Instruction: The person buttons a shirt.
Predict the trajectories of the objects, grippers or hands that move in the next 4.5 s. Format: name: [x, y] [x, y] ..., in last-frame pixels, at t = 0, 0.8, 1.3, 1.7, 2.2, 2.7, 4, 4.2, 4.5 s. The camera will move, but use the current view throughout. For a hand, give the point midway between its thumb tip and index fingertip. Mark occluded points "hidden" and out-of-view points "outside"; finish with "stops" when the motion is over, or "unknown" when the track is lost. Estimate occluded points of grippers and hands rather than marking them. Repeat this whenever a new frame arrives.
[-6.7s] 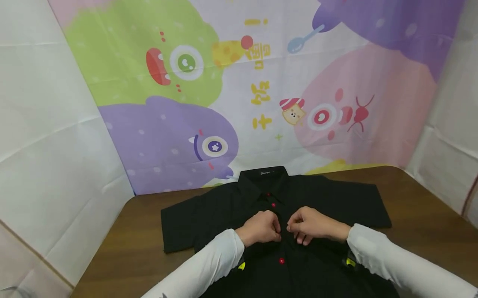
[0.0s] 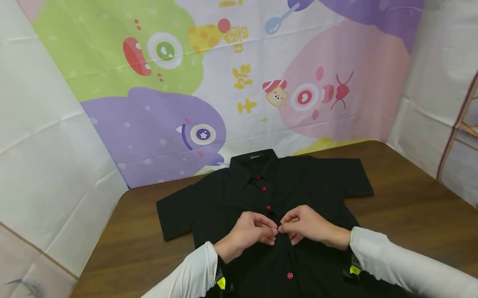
black short-sleeved shirt with red buttons: [273, 223] [273, 222] [273, 222] [273, 223] [273, 223] [273, 223] [278, 230] stops
left hand: [273, 226] [273, 226] [272, 227] [274, 227] [274, 230] [272, 227] [286, 274] stops
right hand: [274, 224] [276, 227] [276, 229] [276, 229] [276, 233] [276, 230] [300, 274] [295, 271] [293, 270]

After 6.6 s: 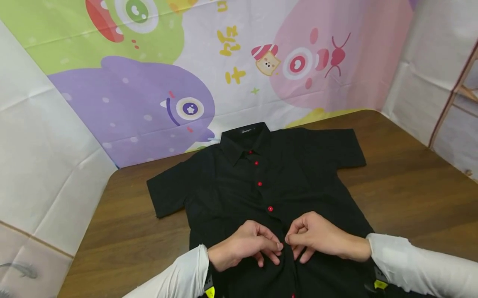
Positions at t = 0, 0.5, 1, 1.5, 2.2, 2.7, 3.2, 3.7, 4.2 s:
left hand: [278, 244] [278, 244] [278, 244] [279, 241] [276, 240] [276, 238] [282, 260] [294, 290] [297, 287]
right hand: [281, 238] [279, 238] [280, 239] [279, 240] [280, 240] [281, 240] [292, 278] [301, 278] [306, 283]

